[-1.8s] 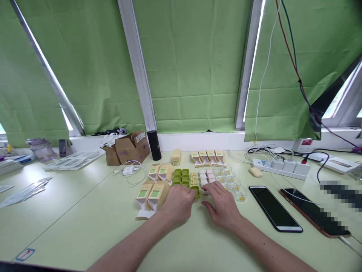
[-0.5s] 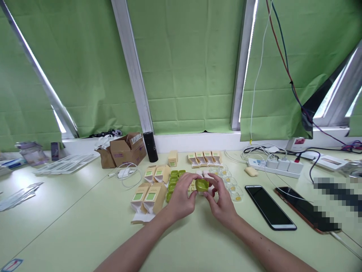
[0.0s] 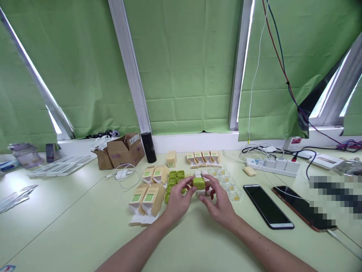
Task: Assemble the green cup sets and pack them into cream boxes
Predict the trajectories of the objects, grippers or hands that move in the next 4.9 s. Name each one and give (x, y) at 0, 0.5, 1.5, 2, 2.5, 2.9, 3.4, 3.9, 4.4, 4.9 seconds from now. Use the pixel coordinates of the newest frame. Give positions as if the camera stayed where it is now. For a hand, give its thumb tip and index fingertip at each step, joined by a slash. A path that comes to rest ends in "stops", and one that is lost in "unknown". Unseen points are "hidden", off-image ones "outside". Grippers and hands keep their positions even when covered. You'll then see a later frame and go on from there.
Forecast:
green square cup: (199, 184) (199, 185) (201, 188) (199, 191) (188, 178) (185, 177) (185, 177) (185, 177) (189, 180) (191, 182)
small cream plastic peg: hidden hidden hidden hidden hidden hidden (191, 188) (197, 191) (203, 182) (205, 177)
left hand: (195, 186)/(195, 178) (196, 186)/(196, 183) (193, 193)/(199, 182) (193, 194)/(202, 184) (188, 184)/(185, 172) (187, 183)/(182, 171) (188, 183)/(183, 172) (187, 183)/(181, 172) (190, 187)/(186, 174) (191, 189)/(189, 176)
right hand: (202, 195)/(203, 177) (203, 192)/(200, 179) (203, 190)/(200, 184) (202, 190)/(199, 183) (202, 193)/(197, 195) (197, 201)/(191, 197) (193, 196)/(190, 197) (202, 190)/(197, 194) (202, 182)/(201, 179) (209, 175)/(209, 181)

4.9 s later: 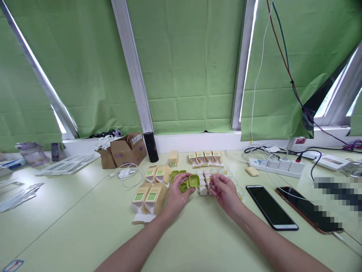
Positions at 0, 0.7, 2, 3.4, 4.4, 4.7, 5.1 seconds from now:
green square cup: (194, 181) (195, 182) (199, 188) (199, 189) (199, 187) stops
small cream plastic peg: (208, 177) (207, 178) (202, 188) hidden hidden hidden hidden
left hand: (194, 188)/(191, 176) (195, 188)/(191, 176) (198, 195)/(199, 181) (198, 196)/(201, 182) (200, 193)/(198, 179) (195, 187)/(195, 180) (196, 186)/(196, 188)
right hand: (212, 175)/(212, 181) (210, 178)/(208, 176) (206, 186)/(201, 187) (205, 186)/(201, 190) (206, 193)/(199, 179) stops

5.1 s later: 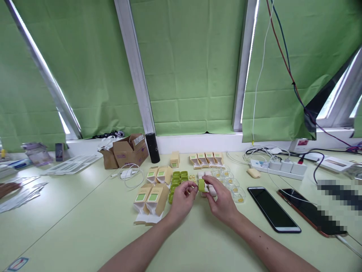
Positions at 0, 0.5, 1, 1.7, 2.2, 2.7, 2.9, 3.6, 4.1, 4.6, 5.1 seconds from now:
left hand: (198, 187)/(197, 189) (199, 186)/(197, 189) (200, 186)/(197, 189) (199, 185)/(195, 189) (199, 184)/(195, 189) (198, 184)/(194, 189) (198, 184)/(194, 189) (198, 192)/(197, 178) stops
right hand: (208, 192)/(203, 179) (208, 193)/(202, 179) (207, 193)/(201, 181) (207, 191)/(202, 180) (208, 191)/(202, 179) (208, 191)/(202, 179) (208, 191)/(203, 179) (210, 192)/(202, 177) (207, 193)/(201, 187) stops

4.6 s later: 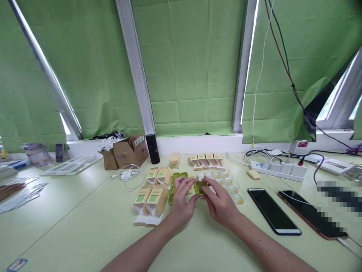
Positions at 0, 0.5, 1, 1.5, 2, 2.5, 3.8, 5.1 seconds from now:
green square cup: (200, 187) (200, 188) (200, 188) (200, 187) (199, 184) (199, 186) (201, 186) (191, 180)
small cream plastic peg: (201, 187) hidden hidden hidden hidden hidden hidden (190, 180)
left hand: (197, 193)/(199, 180) (198, 192)/(198, 180) (198, 192)/(198, 180) (199, 192)/(198, 179) (197, 186)/(195, 179) (196, 185)/(197, 190) (199, 188)/(192, 187) (194, 185)/(188, 174)
right hand: (207, 194)/(199, 187) (207, 194)/(199, 187) (208, 194)/(199, 188) (207, 193)/(199, 186) (208, 194)/(203, 181) (208, 193)/(200, 182) (208, 184)/(201, 179) (208, 195)/(202, 190)

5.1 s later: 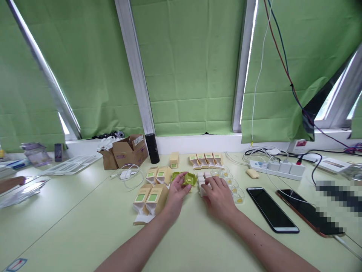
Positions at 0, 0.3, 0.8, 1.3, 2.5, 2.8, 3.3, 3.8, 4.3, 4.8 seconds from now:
green square cup: (190, 180) (190, 179) (188, 178) (188, 179) (191, 182) (191, 182) (192, 182) (195, 184) (197, 185) (198, 186)
white rounded insert: (203, 192) (202, 192) (204, 183) (207, 178) (207, 183) (207, 182) (204, 182) (202, 184) stops
left hand: (193, 185)/(188, 173) (193, 186)/(187, 174) (190, 184)/(185, 172) (188, 184)/(187, 173) (189, 184)/(191, 175) (191, 183)/(191, 175) (193, 182)/(191, 176) (198, 186)/(196, 179) (200, 189)/(197, 182) (204, 194)/(197, 180)
right hand: (207, 194)/(202, 189) (206, 196)/(204, 193) (206, 186)/(204, 180) (210, 179)/(207, 181) (207, 187)/(207, 178) (205, 184)/(204, 178) (205, 183)/(204, 178) (203, 184)/(202, 184) (202, 184)/(201, 187) (203, 184)/(200, 181)

